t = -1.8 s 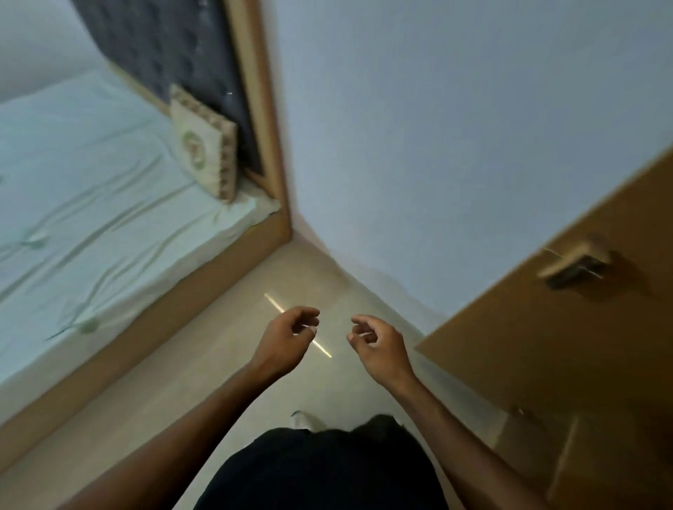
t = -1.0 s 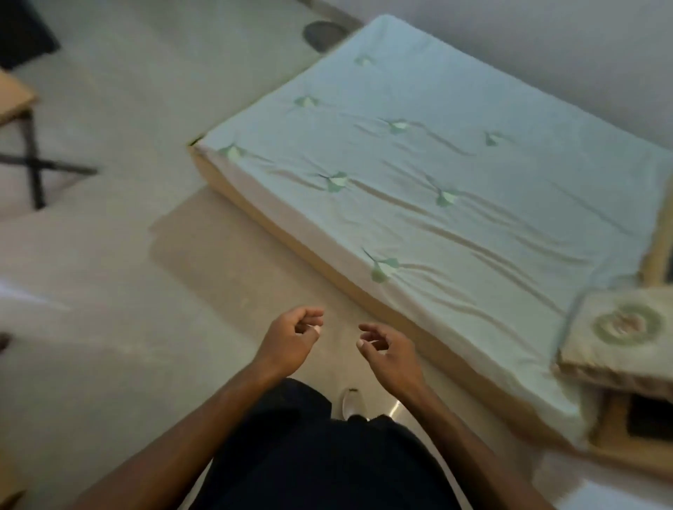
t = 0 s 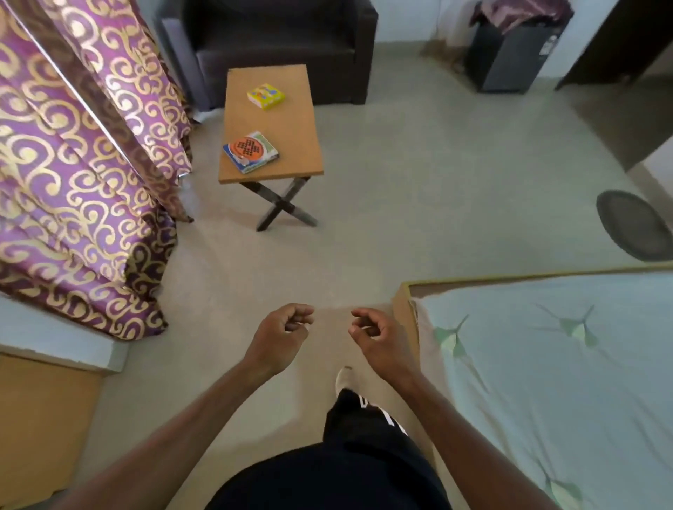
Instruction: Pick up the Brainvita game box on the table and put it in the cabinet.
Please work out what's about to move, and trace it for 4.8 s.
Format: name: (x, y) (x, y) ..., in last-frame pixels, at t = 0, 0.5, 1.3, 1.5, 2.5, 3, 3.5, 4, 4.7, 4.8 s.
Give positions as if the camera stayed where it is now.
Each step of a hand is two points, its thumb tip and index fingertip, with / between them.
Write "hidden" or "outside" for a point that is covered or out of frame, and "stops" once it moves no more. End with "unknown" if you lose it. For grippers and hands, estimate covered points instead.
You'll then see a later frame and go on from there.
Brainvita game box: (250, 151) (250, 151) (250, 151) (252, 149) (264, 170) (310, 205) (359, 303) (388, 480) outside outside
left hand: (305, 327)/(314, 314) (266, 185)/(269, 176) (222, 110)/(225, 110) (226, 112)/(230, 116) (244, 127)/(248, 129) (282, 146)/(291, 143) (354, 233)/(377, 232) (428, 425)/(461, 443) outside unknown
right hand: (352, 326)/(351, 311) (306, 170)/(305, 166) (248, 119)/(250, 121) (250, 131)/(253, 135) (256, 141)/(263, 141) (297, 178)/(306, 176) (332, 280)/(343, 286) (359, 471)/(364, 502) outside unknown

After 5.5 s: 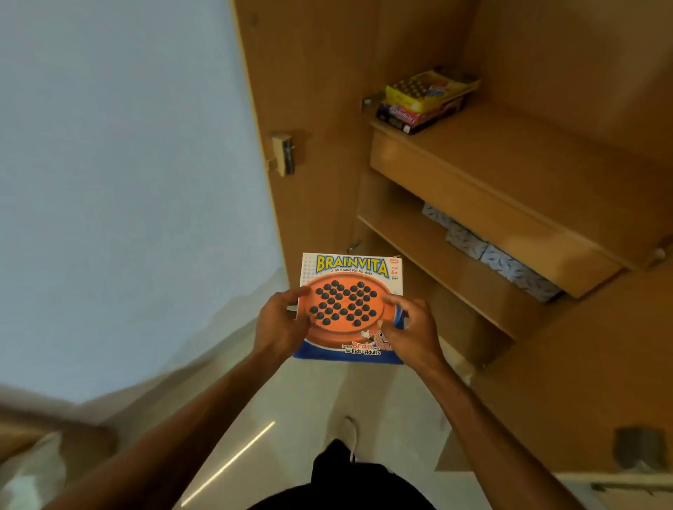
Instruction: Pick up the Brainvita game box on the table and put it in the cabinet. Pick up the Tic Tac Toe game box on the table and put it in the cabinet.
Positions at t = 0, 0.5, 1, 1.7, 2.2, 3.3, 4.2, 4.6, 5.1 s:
Brainvita game box: (349, 307) (402, 178) (434, 98) (445, 66) (446, 63) hidden hidden hidden hidden
left hand: (308, 309)/(308, 289) (368, 174)/(378, 162) (412, 91)/(421, 83) (415, 79)/(429, 66) (413, 89)/(413, 84) (209, 484)/(189, 480) unknown
right hand: (377, 321)/(383, 297) (423, 194)/(427, 176) (448, 115)/(453, 101) (442, 95)/(446, 85) (446, 95)/(446, 86) (210, 390)/(196, 396) unknown

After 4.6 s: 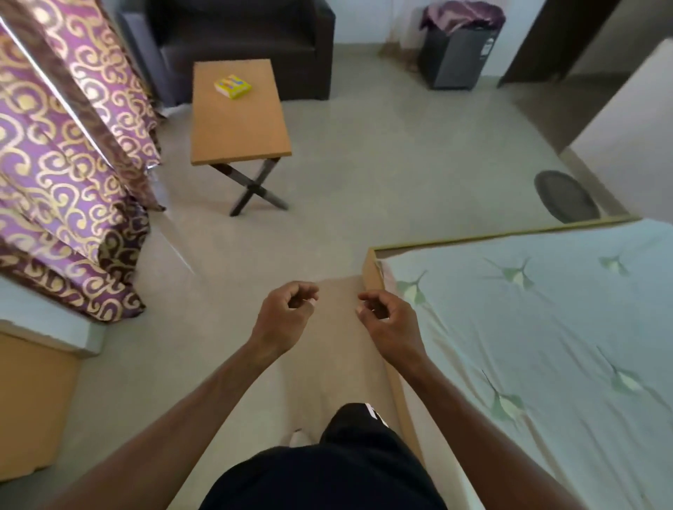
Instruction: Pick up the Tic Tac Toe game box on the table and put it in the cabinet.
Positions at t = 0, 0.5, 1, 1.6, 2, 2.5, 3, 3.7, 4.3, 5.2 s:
yellow Tic Tac Toe box: (232, 86) (232, 86) (232, 86) (232, 86) (235, 84) (241, 92) (234, 84) (252, 111) (212, 198) outside
left hand: (311, 302)/(318, 294) (300, 149)/(304, 141) (271, 79)/(272, 75) (234, 44)/(235, 42) (227, 72)/(220, 73) (233, 87)/(228, 94) (235, 76)/(230, 84) (266, 107)/(258, 113) (236, 193)/(231, 202) outside
right hand: (361, 306)/(359, 297) (337, 140)/(334, 138) (297, 70)/(295, 69) (252, 40)/(251, 41) (241, 78)/(241, 81) (246, 81)/(242, 80) (240, 75)/(233, 72) (258, 100)/(244, 101) (210, 188)/(194, 196) outside

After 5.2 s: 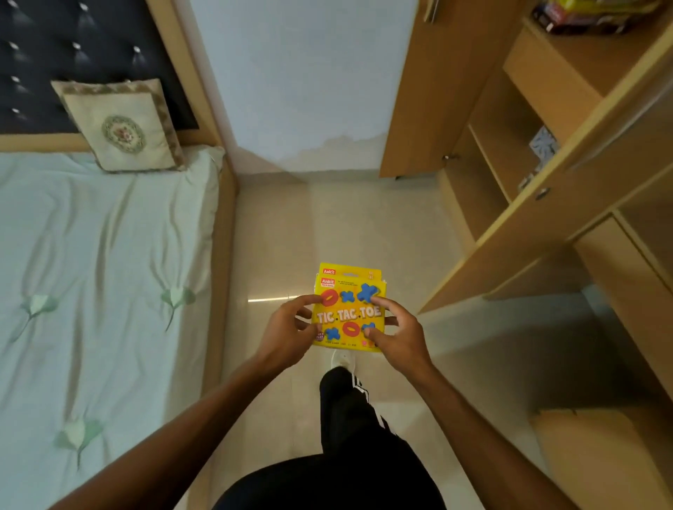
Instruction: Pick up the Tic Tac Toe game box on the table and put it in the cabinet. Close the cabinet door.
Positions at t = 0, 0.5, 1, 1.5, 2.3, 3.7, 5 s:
yellow Tic Tac Toe box: (349, 308) (370, 143) (428, 73) (530, 25) outside outside outside
left hand: (317, 325)/(325, 300) (347, 156)/(349, 141) (402, 83)/(415, 68) (504, 29)/(517, 15) outside (537, 5)/outside (560, 102)/(581, 96)
right hand: (365, 331)/(372, 301) (380, 166)/(386, 146) (428, 91)/(442, 78) (527, 38)/(545, 25) outside (564, 15)/(569, 9) (587, 136)/(589, 130)

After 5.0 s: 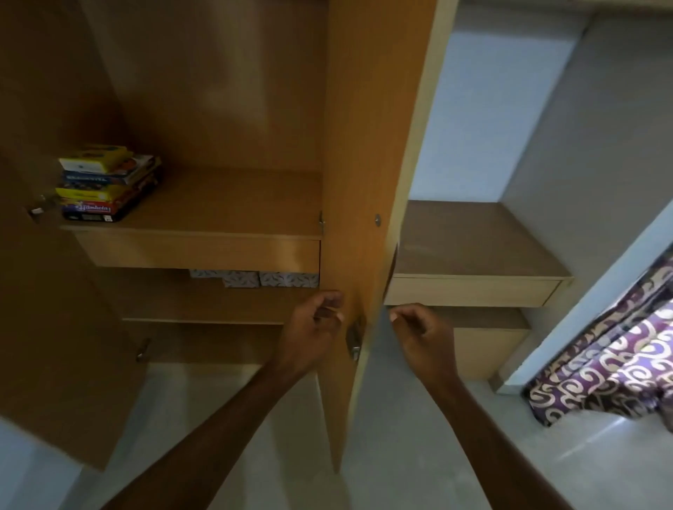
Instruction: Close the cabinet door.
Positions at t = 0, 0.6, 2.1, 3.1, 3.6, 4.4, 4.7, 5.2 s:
wooden cabinet door with keyhole: (370, 210) (322, 204) (212, 122) (201, 101) stops
wooden cabinet door with inner latch: (53, 294) (53, 294) (53, 294) (53, 294) (53, 294) outside outside (34, 99)
left hand: (339, 313)/(344, 297) (307, 316)/(306, 296) (165, 206)/(171, 180) (21, 282)/(25, 264) outside outside (56, 202)/(54, 200) (141, 170)/(136, 166)
right hand: (393, 316)/(389, 312) (331, 292)/(319, 284) (174, 186)/(175, 191) (72, 257)/(71, 252) outside outside/(3, 227) (68, 211)/(111, 187) (151, 174)/(185, 138)

